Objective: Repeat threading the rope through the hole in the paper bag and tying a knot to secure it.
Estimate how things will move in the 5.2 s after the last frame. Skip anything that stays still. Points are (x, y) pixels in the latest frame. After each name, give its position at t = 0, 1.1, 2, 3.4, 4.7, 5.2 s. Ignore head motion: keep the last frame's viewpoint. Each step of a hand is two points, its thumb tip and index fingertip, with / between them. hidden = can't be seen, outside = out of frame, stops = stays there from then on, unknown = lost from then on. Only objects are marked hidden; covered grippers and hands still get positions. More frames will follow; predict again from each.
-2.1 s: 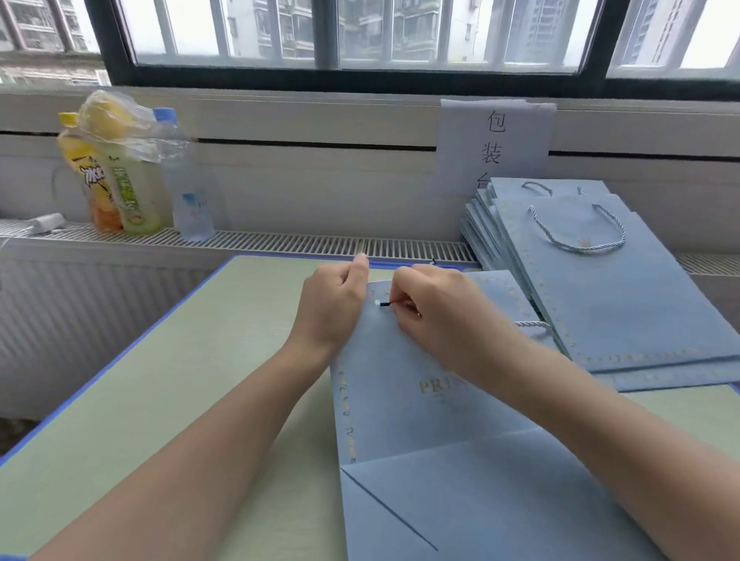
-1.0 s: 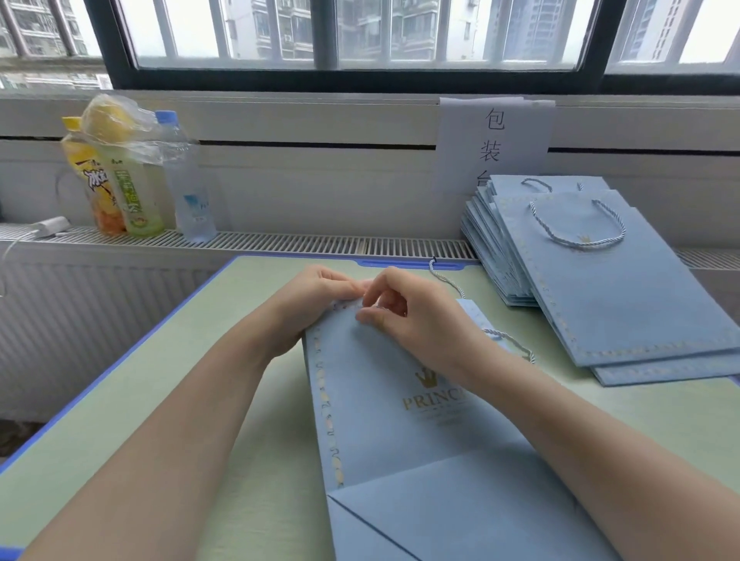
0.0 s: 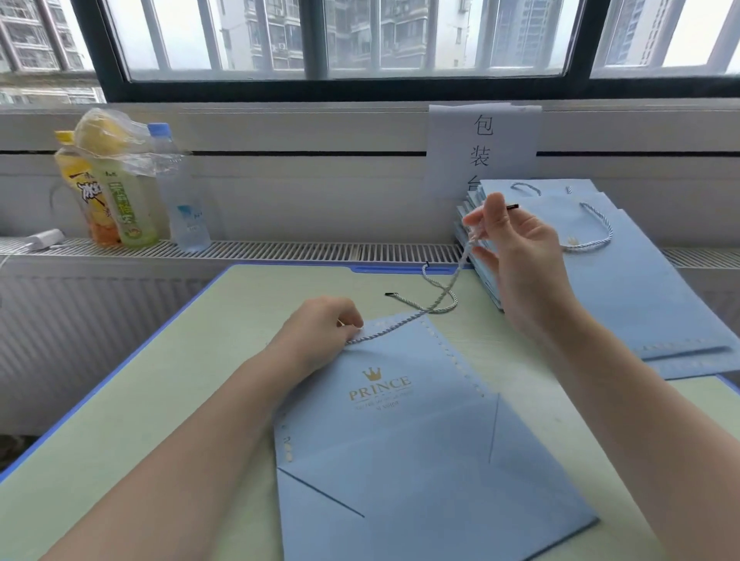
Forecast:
light blue paper bag: (410, 445) (411, 494) (413, 500) (412, 467) (306, 271) (311, 312)
blue-white twisted rope: (430, 309) (364, 359) (390, 372) (372, 357) hidden hidden
blue-white twisted rope: (446, 309) (446, 309) (446, 309) (446, 309) (446, 309) (433, 318)
left hand: (354, 325)/(362, 326) (349, 345)/(372, 342) (361, 352)/(376, 358) (344, 318)/(335, 339) (218, 215)/(288, 225) (259, 268)/(269, 276)
right hand: (486, 196)/(464, 221) (395, 325)/(363, 326) (381, 330)/(372, 335) (390, 313)/(382, 315) (374, 321)/(338, 302) (440, 315)/(443, 321)

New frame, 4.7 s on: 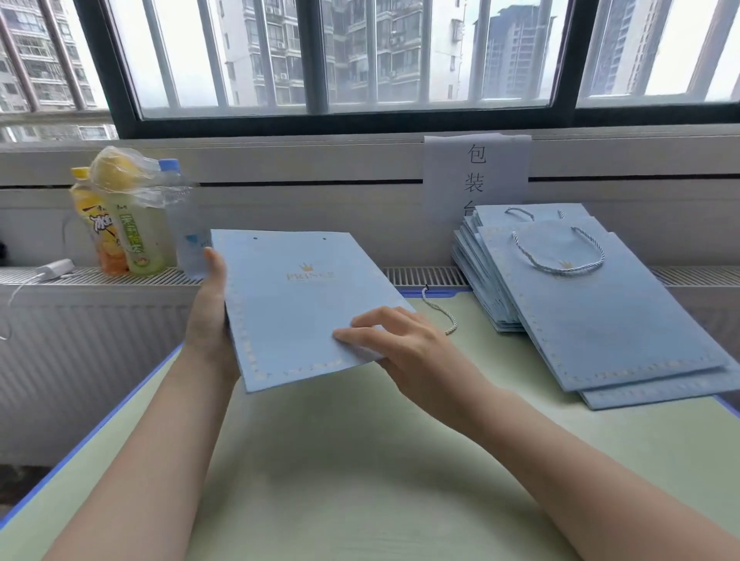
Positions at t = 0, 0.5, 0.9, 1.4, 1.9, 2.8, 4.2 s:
light blue paper bag: (310, 303) (314, 339) (370, 432) (403, 486) (403, 486) (404, 485) (415, 503)
blue-white twisted rope: (449, 322) (433, 343) (462, 287) (422, 369) (421, 367) (442, 425) (516, 405)
left hand: (226, 250)/(292, 257) (264, 297)/(273, 303) (336, 365)/(329, 360) (390, 330)/(395, 344) (381, 335)/(389, 335) (365, 347)/(367, 338) (363, 315)/(357, 346)
right hand: (375, 348)/(340, 330) (440, 339)/(442, 345) (472, 261)/(456, 244) (390, 315)/(380, 317) (398, 311)/(383, 312) (399, 339)/(387, 345) (365, 355)/(367, 352)

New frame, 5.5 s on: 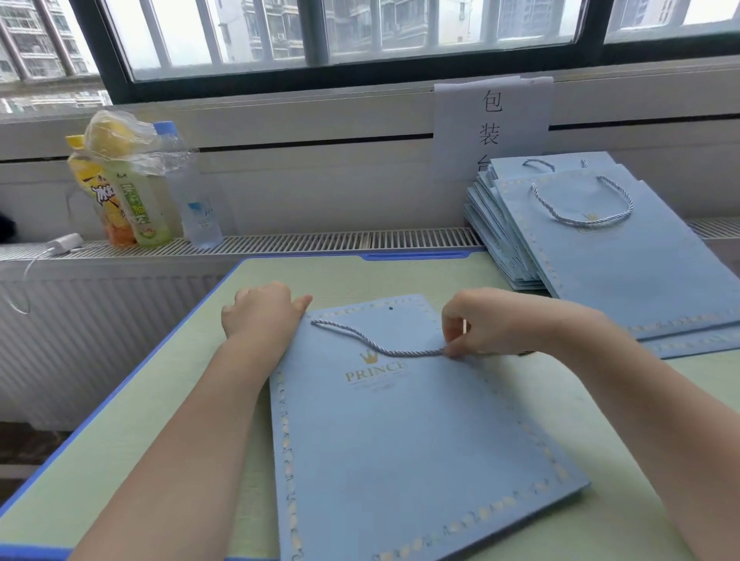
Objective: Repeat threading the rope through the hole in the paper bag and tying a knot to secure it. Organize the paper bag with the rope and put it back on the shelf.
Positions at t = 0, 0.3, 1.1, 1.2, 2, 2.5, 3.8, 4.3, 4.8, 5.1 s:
light blue paper bag: (399, 428) (393, 420) (428, 452) (431, 456) (425, 458) (420, 466) (420, 389) (452, 387) (527, 294) (619, 233)
blue-white twisted rope: (387, 352) (393, 283) (422, 370) (419, 384) (409, 383) (394, 384) (418, 315) (462, 311) (530, 257) (613, 194)
left hand: (303, 289)/(279, 315) (297, 297)/(270, 322) (372, 302)/(355, 314) (377, 302)/(350, 324) (382, 310)/(383, 319) (365, 344)/(393, 345) (367, 245)/(358, 252) (391, 183)/(355, 237) (420, 219)/(401, 242) (508, 193)/(527, 215)
right hand: (440, 350)/(450, 345) (476, 222)/(474, 230) (420, 290)/(405, 298) (414, 300)/(408, 307) (404, 312)/(384, 318) (376, 327)/(370, 327) (441, 194)/(433, 207) (459, 166)/(466, 197) (613, 233)/(594, 242) (724, 184)/(721, 187)

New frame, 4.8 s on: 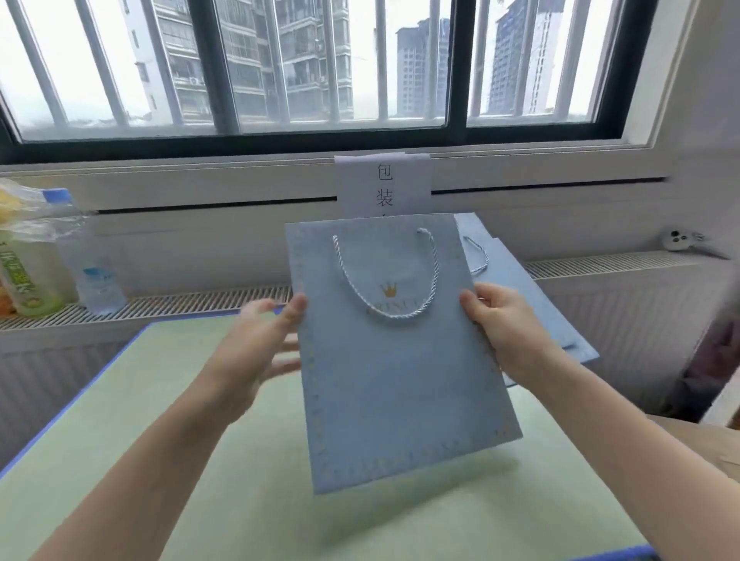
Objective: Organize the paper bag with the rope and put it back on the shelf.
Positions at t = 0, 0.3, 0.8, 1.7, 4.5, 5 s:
light blue paper bag: (399, 347) (465, 291) (479, 315) (446, 267) hidden hidden
blue-white twisted rope: (399, 316) (458, 261) (473, 289) (445, 251) hidden hidden
stack of light blue paper bags: (520, 295) (520, 295) (520, 295) (455, 266) hidden hidden
left hand: (303, 293)/(297, 307) (380, 263)/(397, 280) (438, 308)/(427, 303) (407, 245)/(415, 259) unknown
right hand: (458, 293)/(445, 301) (529, 252)/(532, 251) (522, 295)/(524, 313) (472, 254)/(476, 276) unknown

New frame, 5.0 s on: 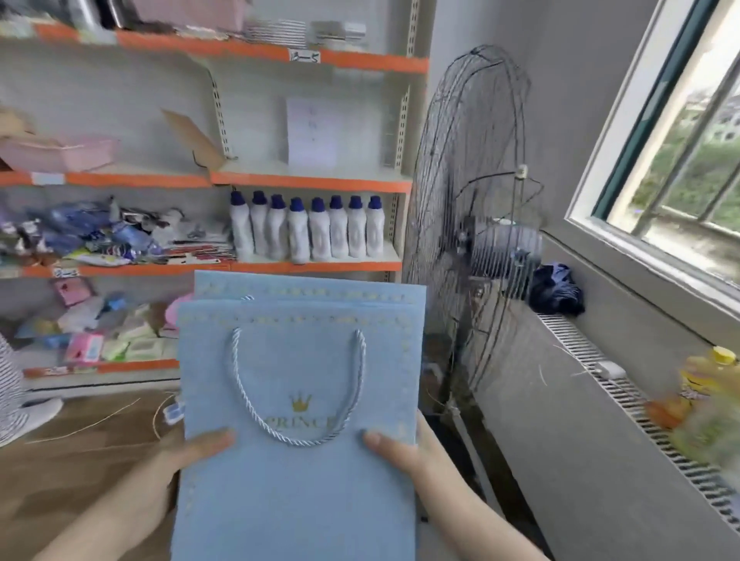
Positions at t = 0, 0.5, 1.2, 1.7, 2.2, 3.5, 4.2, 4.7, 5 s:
light blue paper bag: hidden (250, 293) (258, 216) (268, 164) (294, 152) (354, 138) (347, 132) (348, 138) (351, 139)
blue-white twisted rope: hidden (250, 289) (254, 210) (268, 159) (292, 146) (354, 146) (348, 136) (349, 145) (353, 144)
stack of light blue paper bags: hidden (251, 290) (258, 214) (268, 164) (293, 155) (356, 131) (349, 126) (350, 131) (351, 133)
stack of light blue paper bags: hidden hidden hidden hidden (287, 166) (296, 138) stops

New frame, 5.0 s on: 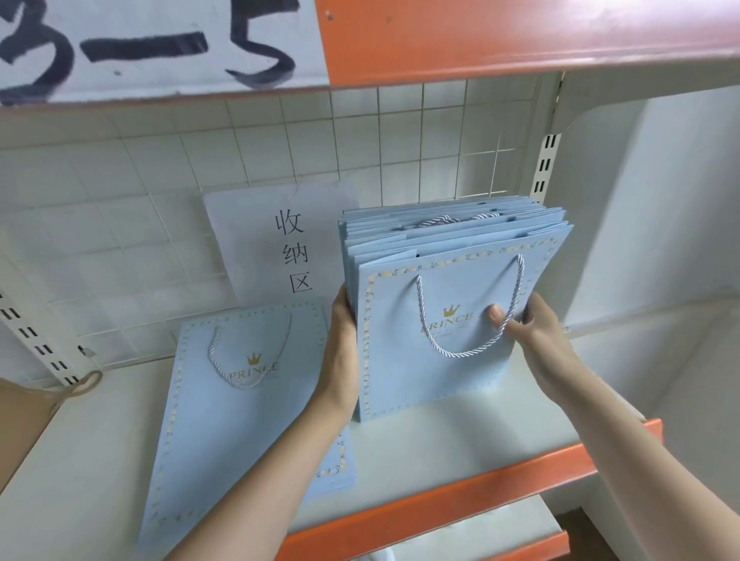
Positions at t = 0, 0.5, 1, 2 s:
light blue paper bag: (449, 330) (432, 357) (418, 358) (420, 367)
blue-white twisted rope: (462, 354) (425, 344) (409, 336) (420, 344)
stack of light blue paper bags: (445, 307) (433, 368) (419, 366) (421, 373)
left hand: (364, 293)/(382, 287) (349, 342)/(342, 329) (204, 381)/(192, 389) (351, 366)/(353, 368)
right hand: (486, 308)/(486, 292) (451, 324)/(461, 350) (446, 306)/(467, 315) (454, 327)/(463, 325)

